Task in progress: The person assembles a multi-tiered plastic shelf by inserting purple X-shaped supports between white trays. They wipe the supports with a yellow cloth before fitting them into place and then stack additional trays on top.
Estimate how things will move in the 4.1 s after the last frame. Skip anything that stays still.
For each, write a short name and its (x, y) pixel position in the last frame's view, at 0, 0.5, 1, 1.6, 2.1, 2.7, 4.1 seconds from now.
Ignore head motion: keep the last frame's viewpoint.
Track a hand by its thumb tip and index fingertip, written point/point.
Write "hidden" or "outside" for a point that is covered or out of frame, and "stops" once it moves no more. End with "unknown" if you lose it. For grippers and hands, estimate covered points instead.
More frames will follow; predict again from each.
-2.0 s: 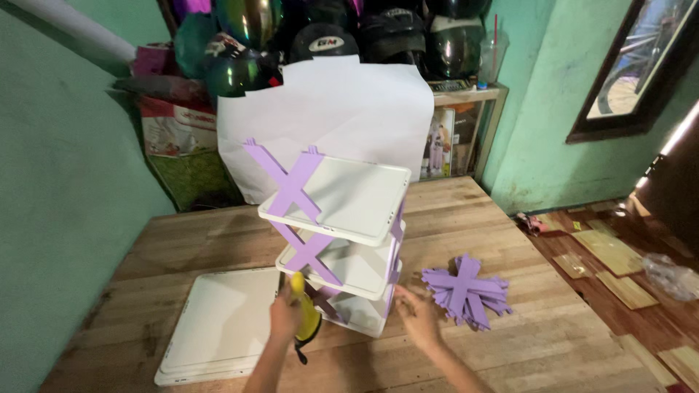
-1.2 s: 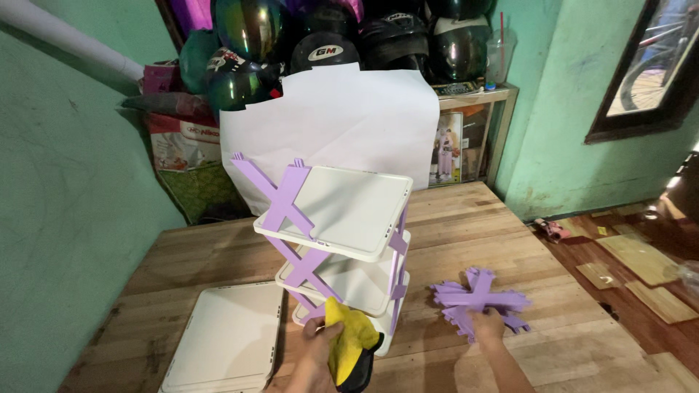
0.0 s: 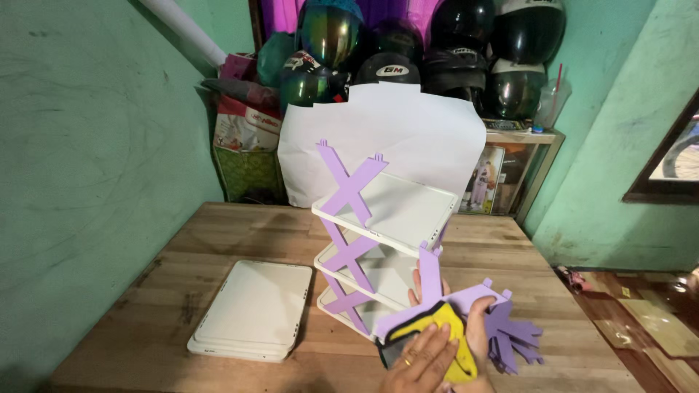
yellow cloth with dark backing: (431, 340) (399, 291) (423, 297) (397, 299) (366, 324) (334, 350) (334, 350)
white and purple tiered shelf: (377, 257) (377, 257) (377, 257) (377, 257) (377, 257) (377, 257) (419, 268)
purple X-shaped support: (436, 307) (420, 322) (416, 321) (457, 308) (466, 312) (448, 304) (405, 260)
left hand: (449, 383)/(450, 346) (413, 324)/(413, 289) (416, 330)/(432, 300) (383, 325)/(396, 297) (361, 330)/(370, 322) (413, 323)/(412, 325) (384, 294)/(383, 296)
right hand: (494, 296)/(425, 270) (463, 316)/(424, 301) (478, 312)/(431, 291) (528, 291)/(448, 262) (499, 282)/(459, 261) (478, 267)/(443, 255) (420, 266)/(433, 263)

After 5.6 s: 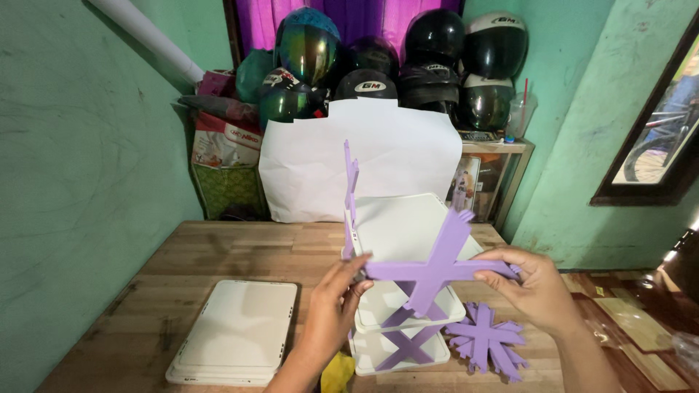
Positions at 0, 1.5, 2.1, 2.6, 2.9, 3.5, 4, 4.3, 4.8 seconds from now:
white and purple tiered shelf: (402, 282) (393, 294) (394, 296) stops
purple X-shaped support: (436, 272) (396, 228) (410, 234) stops
left hand: (371, 284)/(368, 255) (361, 267)/(355, 257) (369, 268)/(365, 263) (363, 268)/(363, 262) (365, 269)/(363, 264) (363, 270)/(363, 264) (361, 277)/(364, 260) (364, 287)/(362, 259) (365, 285)/(363, 258)
right hand: (479, 276)/(474, 264) (459, 268)/(466, 254) (437, 275)/(438, 266) (434, 274)/(436, 265) (435, 274)/(437, 267) (434, 275)/(436, 266) (439, 287)/(442, 267) (432, 298)/(445, 267) (433, 295)/(445, 266)

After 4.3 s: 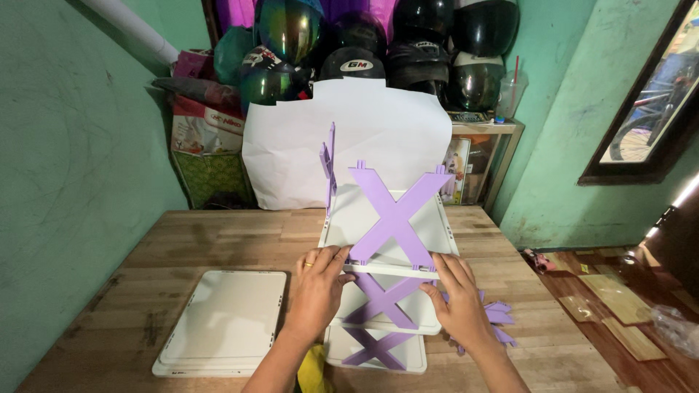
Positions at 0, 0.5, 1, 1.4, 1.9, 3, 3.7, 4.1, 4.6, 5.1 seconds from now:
left hand: (351, 277)/(348, 248) (352, 274)/(349, 247) (353, 274)/(349, 246) (346, 278)/(348, 248) (334, 275)/(347, 247) (342, 281)/(346, 250) (374, 276)/(355, 233) (376, 278)/(355, 241) (379, 280)/(360, 237) (375, 272)/(365, 251)
right hand: (421, 286)/(434, 253) (421, 282)/(434, 252) (426, 280)/(434, 253) (441, 277)/(433, 252) (451, 280)/(439, 256) (412, 289)/(433, 243) (397, 278)/(426, 241) stops

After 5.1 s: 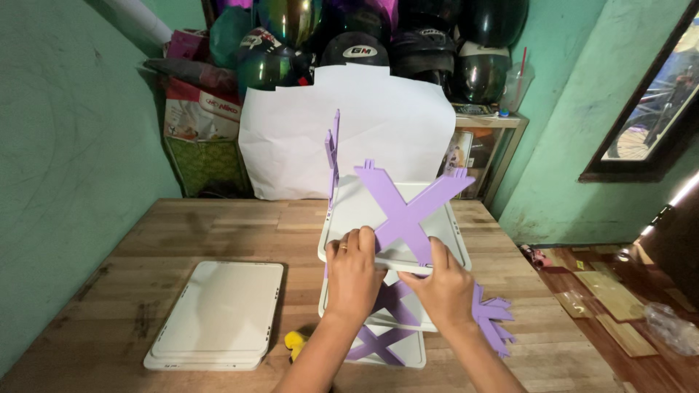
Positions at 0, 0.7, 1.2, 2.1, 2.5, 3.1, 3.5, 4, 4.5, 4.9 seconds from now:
purple X-shaped support: (404, 219) (402, 218) (403, 219) (394, 213) (388, 208) (395, 213) (393, 217) (401, 217) (402, 225) (405, 226)
left hand: (378, 263)/(370, 242) (373, 263)/(368, 240) (374, 261)/(368, 242) (417, 254)/(429, 228) (417, 255)/(427, 234) (402, 288)/(430, 259) (394, 279)/(399, 276) (401, 264)/(411, 273) (401, 263)/(413, 265) (402, 262)/(415, 264)
right hand: (401, 272)/(432, 239) (402, 272)/(434, 242) (404, 274)/(433, 242) (440, 274)/(439, 246) (446, 274)/(439, 247) (453, 282)/(443, 252) (427, 200)/(410, 209) (408, 192)/(394, 225) (405, 215)/(400, 199) (407, 217)/(398, 210)

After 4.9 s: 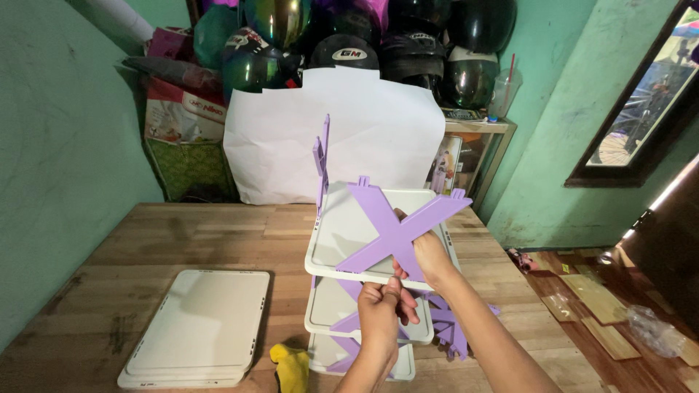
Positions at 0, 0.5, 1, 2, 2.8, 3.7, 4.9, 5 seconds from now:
white and purple tiered shelf: (372, 295) (376, 294) (375, 291) (384, 286) (387, 288) (384, 286) (370, 289) (371, 289)
purple X-shaped support: (396, 237) (404, 237) (396, 228) (409, 227) (414, 233) (405, 229) (384, 228) (385, 228)
left hand: (393, 275)/(406, 277) (396, 276)/(408, 274) (391, 294)/(384, 291) (350, 252)/(360, 254) (348, 259)/(366, 258) (344, 257)/(366, 259) (427, 261)/(384, 274) (435, 258)/(377, 273)
right hand: (399, 228)/(389, 221) (409, 227)/(398, 242) (415, 211)/(404, 220) (365, 252)/(384, 258) (354, 255)/(375, 266) (363, 265)/(375, 261) (431, 265)/(405, 276) (429, 265)/(399, 276)

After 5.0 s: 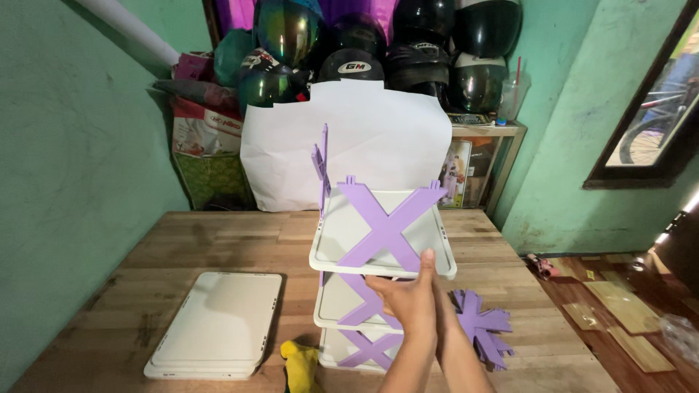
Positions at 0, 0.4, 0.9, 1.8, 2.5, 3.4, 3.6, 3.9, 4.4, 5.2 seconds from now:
yellow cloth with dark backing: (299, 367) (299, 367) (299, 367) (299, 367) (299, 367) (299, 367) (299, 367) (311, 354) (334, 351) (385, 360)
white and purple tiered shelf: (376, 287) (373, 285) (371, 290) (387, 280) (367, 268) (367, 262) stops
purple X-shaped support: (387, 228) (381, 228) (382, 234) (367, 213) (302, 180) (306, 169) stops
purple X-shaped support: (473, 321) (473, 321) (473, 321) (473, 321) (473, 321) (473, 321) (473, 321) (476, 316) (501, 311) (407, 276)
left hand: (429, 253)/(376, 269) (420, 249)/(387, 271) (419, 255)/(384, 272) (397, 249)/(366, 253) (309, 222)/(292, 226) (298, 264)/(294, 270) (322, 309)/(301, 303) (336, 385)/(326, 347) (329, 364)/(334, 333) (367, 319)/(372, 299)
right hand: (426, 260)/(400, 272) (421, 263)/(413, 254) (420, 270)/(413, 258) (449, 264)/(426, 266) (441, 276)/(430, 265) (459, 297)/(456, 292) (490, 332)/(501, 320) (494, 348)/(506, 334) (510, 324)/(502, 325) (446, 326)/(429, 313)

